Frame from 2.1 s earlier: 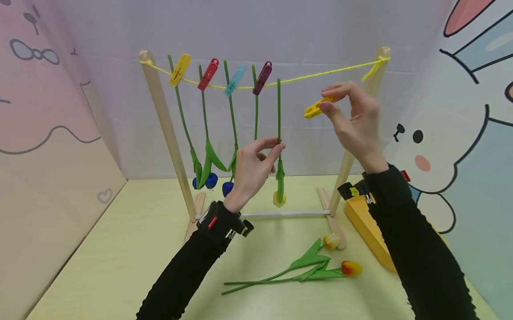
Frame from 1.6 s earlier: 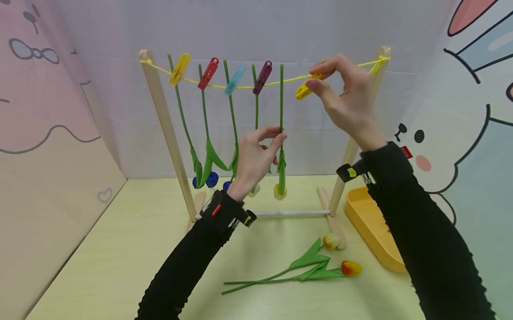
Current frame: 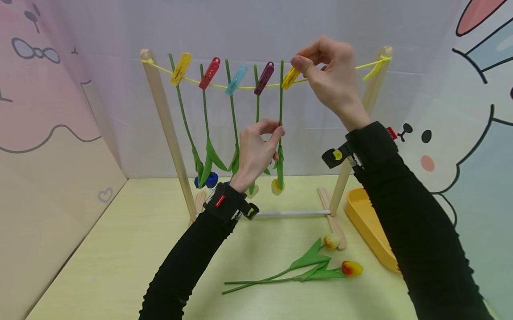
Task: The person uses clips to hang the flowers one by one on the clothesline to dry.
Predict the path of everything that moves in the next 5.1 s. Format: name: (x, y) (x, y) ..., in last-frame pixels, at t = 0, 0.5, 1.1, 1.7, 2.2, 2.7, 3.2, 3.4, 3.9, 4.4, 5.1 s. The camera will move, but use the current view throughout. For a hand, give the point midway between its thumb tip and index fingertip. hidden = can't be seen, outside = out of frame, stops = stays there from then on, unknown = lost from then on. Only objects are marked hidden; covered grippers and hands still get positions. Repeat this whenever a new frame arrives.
red clothespin: (396, 230) (396, 230) (396, 230) (396, 230) (396, 230) (396, 230) (396, 230) (396, 230) (396, 231) (395, 230) (403, 220)
left hand: (283, 128) (282, 128) (283, 129) (276, 129) (276, 190) (264, 233) (259, 244) (259, 244) (260, 246) (260, 247) (262, 251)
right hand: (294, 59) (293, 61) (289, 63) (305, 69) (324, 167) (359, 195) (387, 218) (395, 227) (397, 235) (397, 236) (388, 214)

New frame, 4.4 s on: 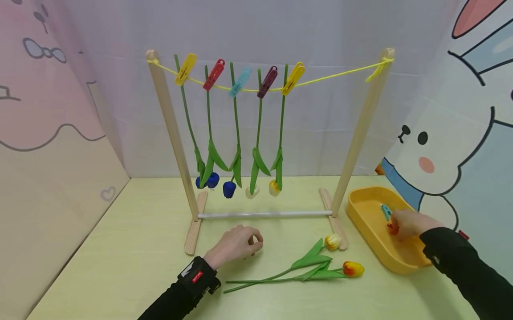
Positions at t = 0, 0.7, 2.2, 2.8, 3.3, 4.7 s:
red clothespin: (394, 228) (401, 219) (340, 206) (341, 207) (341, 207) (360, 204)
red and orange tulip: (297, 278) (297, 278) (297, 278) (298, 279) (297, 272) (278, 214)
left hand: (261, 245) (263, 250) (271, 281) (269, 282) (269, 273) (253, 223)
right hand: (393, 233) (385, 212) (336, 199) unknown

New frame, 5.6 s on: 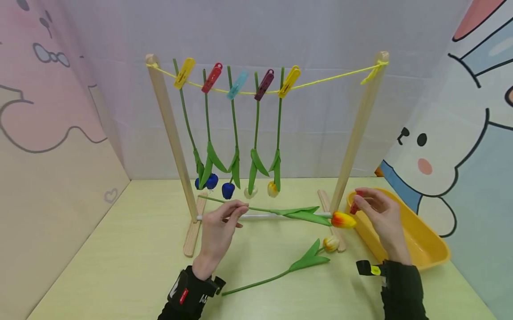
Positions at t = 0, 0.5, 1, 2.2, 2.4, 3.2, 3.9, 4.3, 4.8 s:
red clothespin: (355, 204) (353, 205) hidden (369, 159) (369, 152) (356, 125) (338, 91) (333, 78) (328, 68)
red and orange tulip: (277, 212) (267, 206) (241, 211) (259, 198) (263, 194) (285, 180) (294, 163) (297, 157) (301, 150)
left hand: (246, 210) (241, 203) (232, 199) (261, 185) (265, 183) (290, 169) (298, 149) (301, 140) (304, 131)

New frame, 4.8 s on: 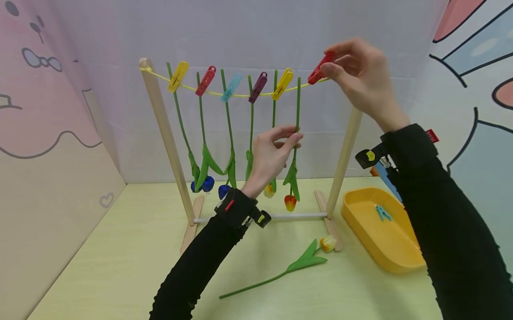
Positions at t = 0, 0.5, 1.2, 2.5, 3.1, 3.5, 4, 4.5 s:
red clothespin: (320, 69) (314, 69) (312, 72) (309, 79) stops
red and orange tulip: (296, 151) (299, 147) (299, 146) (298, 146) (298, 145) (299, 140) (297, 145) (297, 145)
left hand: (298, 133) (301, 129) (302, 126) (302, 125) (303, 124) (300, 125) (292, 187) (272, 236)
right hand: (325, 62) (317, 60) (312, 62) (309, 68) (309, 68) (308, 66) (324, 96) (339, 175)

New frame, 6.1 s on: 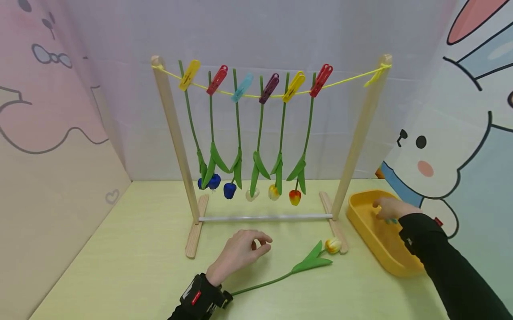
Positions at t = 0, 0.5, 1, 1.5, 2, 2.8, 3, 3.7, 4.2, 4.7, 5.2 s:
turquoise clothespin: (390, 220) (384, 208) (378, 198) (373, 188) (339, 200) (336, 211) (334, 211) (338, 209) (335, 209) (339, 208) (338, 206)
yellow and white tulip: (289, 274) (289, 274) (289, 274) (289, 274) (289, 274) (289, 274) (291, 274) (290, 272) (284, 254) (283, 245) (283, 237)
left hand: (270, 246) (270, 246) (270, 247) (270, 250) (271, 254) (270, 275) (268, 280) (264, 283) (262, 261) (260, 249) (260, 236)

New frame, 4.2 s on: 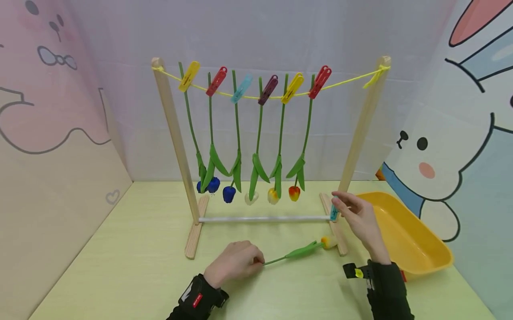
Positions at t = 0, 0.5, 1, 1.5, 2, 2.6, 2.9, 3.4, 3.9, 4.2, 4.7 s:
turquoise clothespin: (334, 211) (338, 213) (338, 207) (337, 207) (335, 204) (338, 205) (338, 202) (342, 189) (350, 165) (354, 151) (357, 123)
yellow and white tulip: (283, 258) (282, 251) (282, 240) (282, 236) (279, 229) (273, 226) (274, 226) (283, 215) (299, 196) (309, 188) (319, 168)
left hand: (261, 267) (259, 255) (260, 240) (264, 233) (265, 223) (261, 220) (261, 218) (270, 203) (295, 185) (307, 175) (320, 155)
right hand: (333, 198) (336, 199) (336, 196) (336, 197) (334, 194) (337, 195) (339, 194) (347, 183) (357, 158) (361, 144) (362, 114)

